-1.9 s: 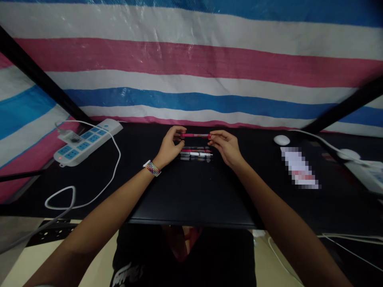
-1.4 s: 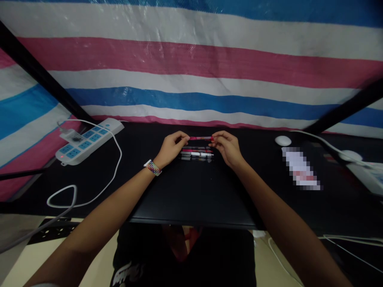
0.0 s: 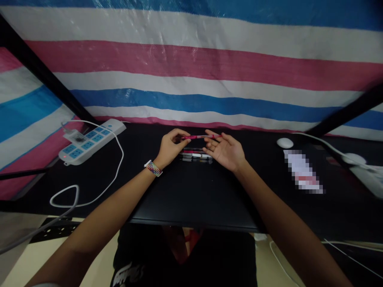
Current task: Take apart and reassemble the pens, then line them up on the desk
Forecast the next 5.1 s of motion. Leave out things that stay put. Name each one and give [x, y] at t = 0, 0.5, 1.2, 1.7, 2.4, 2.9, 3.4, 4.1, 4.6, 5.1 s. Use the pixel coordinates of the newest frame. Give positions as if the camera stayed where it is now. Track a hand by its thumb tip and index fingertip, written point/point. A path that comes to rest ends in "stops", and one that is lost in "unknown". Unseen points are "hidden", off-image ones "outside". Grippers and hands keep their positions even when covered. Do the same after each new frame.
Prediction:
red pen: [199, 137] [200, 136] [199, 137] [198, 137] [199, 137] [200, 136] [199, 136] [198, 141] [197, 146] [198, 146]
left hand: [191, 139]/[189, 136] [191, 139]/[189, 136] [191, 139]/[190, 137] [192, 140]/[189, 137] [192, 140]/[190, 138] [192, 139]/[189, 137] [191, 139]/[189, 137] [187, 141]/[189, 139] [185, 145]/[189, 145] [186, 139]/[187, 138]
right hand: [219, 131]/[207, 131] [217, 134]/[210, 132] [218, 134]/[211, 132] [218, 134]/[212, 132] [218, 134]/[213, 131] [218, 133]/[213, 131] [216, 133]/[211, 131] [211, 143]/[208, 141] [210, 146]/[205, 147] [211, 141]/[207, 140]

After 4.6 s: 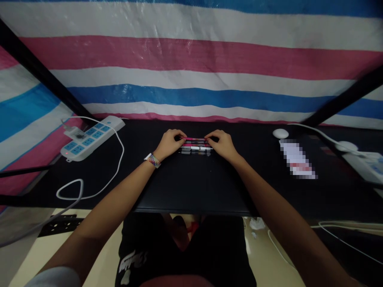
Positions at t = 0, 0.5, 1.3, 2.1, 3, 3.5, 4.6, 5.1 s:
left hand: [184, 139]/[187, 139] [184, 133]/[185, 132] [188, 129]/[189, 132] [184, 127]/[187, 131] [171, 132]/[168, 126] stops
right hand: [208, 139]/[203, 140] [208, 134]/[205, 133] [202, 133]/[199, 132] [204, 128]/[199, 132] [218, 134]/[215, 127] [213, 134]/[214, 125] stops

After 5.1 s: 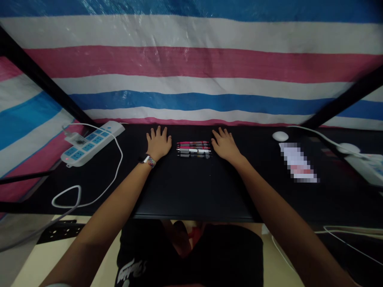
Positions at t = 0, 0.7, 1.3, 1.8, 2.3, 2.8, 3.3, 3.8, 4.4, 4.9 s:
left hand: [171, 137]/[168, 127] [170, 136]/[166, 127] [171, 137]/[166, 127] [171, 137]/[166, 128] [171, 137]/[167, 127] [170, 137]/[166, 128] [170, 135]/[168, 129] [176, 131]/[183, 133] [182, 133]/[187, 136] [179, 137]/[184, 141]
right hand: [212, 139]/[213, 130] [212, 139]/[213, 130] [212, 139]/[213, 130] [213, 139]/[213, 131] [213, 139]/[213, 130] [212, 139]/[213, 130] [217, 139]/[212, 132] [213, 135]/[204, 128] [206, 138]/[201, 135] [202, 146]/[196, 143]

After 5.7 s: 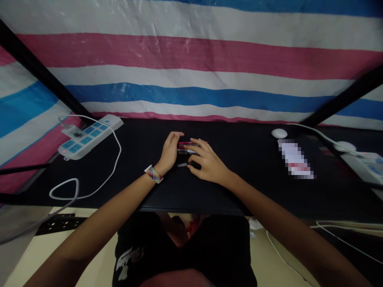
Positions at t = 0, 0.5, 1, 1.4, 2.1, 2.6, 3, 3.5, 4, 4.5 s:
gray and black pen: [189, 164] [193, 132] [191, 130] [191, 132] [193, 130] [192, 127] [194, 125] [192, 130] stops
left hand: [177, 131]/[183, 136] [194, 131]/[194, 133] [182, 127]/[184, 127] [183, 125]/[181, 137] [184, 127]/[182, 129] [179, 124]/[176, 130] [176, 126]/[176, 123] [180, 124]/[178, 137] [186, 134]/[182, 120] [184, 131]/[184, 123]
right hand: [189, 164]/[189, 165] [195, 132]/[198, 135] [202, 130]/[201, 129] [200, 132]/[202, 131] [205, 129]/[205, 128] [207, 127]/[208, 127] [212, 125]/[213, 125] [206, 129]/[206, 127] stops

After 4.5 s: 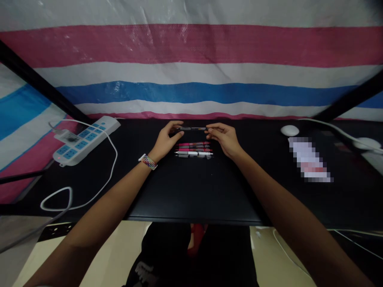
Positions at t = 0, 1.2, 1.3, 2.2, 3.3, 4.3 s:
gray and black pen: [193, 128] [194, 128] [193, 129] hidden [229, 138] [195, 126]
left hand: [184, 132]/[183, 123] [185, 132]/[183, 129] [186, 132]/[184, 129] [182, 133]/[184, 132] [184, 135]/[187, 134] [184, 129]/[184, 127]
right hand: [207, 129]/[207, 126] [214, 127]/[205, 125] [212, 130]/[207, 128] [273, 136]/[280, 131] [231, 141]/[230, 141] [213, 124]/[206, 121]

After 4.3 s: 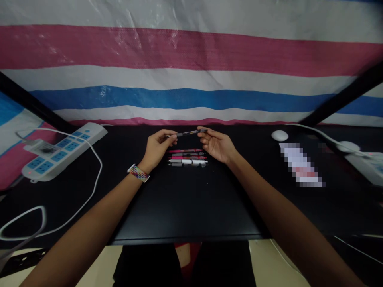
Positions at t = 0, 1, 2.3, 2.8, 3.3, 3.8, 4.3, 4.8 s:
gray and black pen: [188, 133] [189, 135] [185, 145] [186, 148] [186, 148] [186, 148] [187, 149] [184, 150]
left hand: [177, 136]/[177, 134] [179, 138]/[179, 135] [175, 144]/[175, 144] [175, 146]/[175, 148] [175, 136]/[179, 139] [172, 138]/[177, 141] stops
right hand: [206, 131]/[199, 128] [207, 134]/[204, 130] [197, 145]/[194, 143] [199, 146]/[195, 147] [206, 137]/[200, 135] [202, 138]/[194, 138] [196, 141]/[190, 143] [193, 143]/[188, 147]

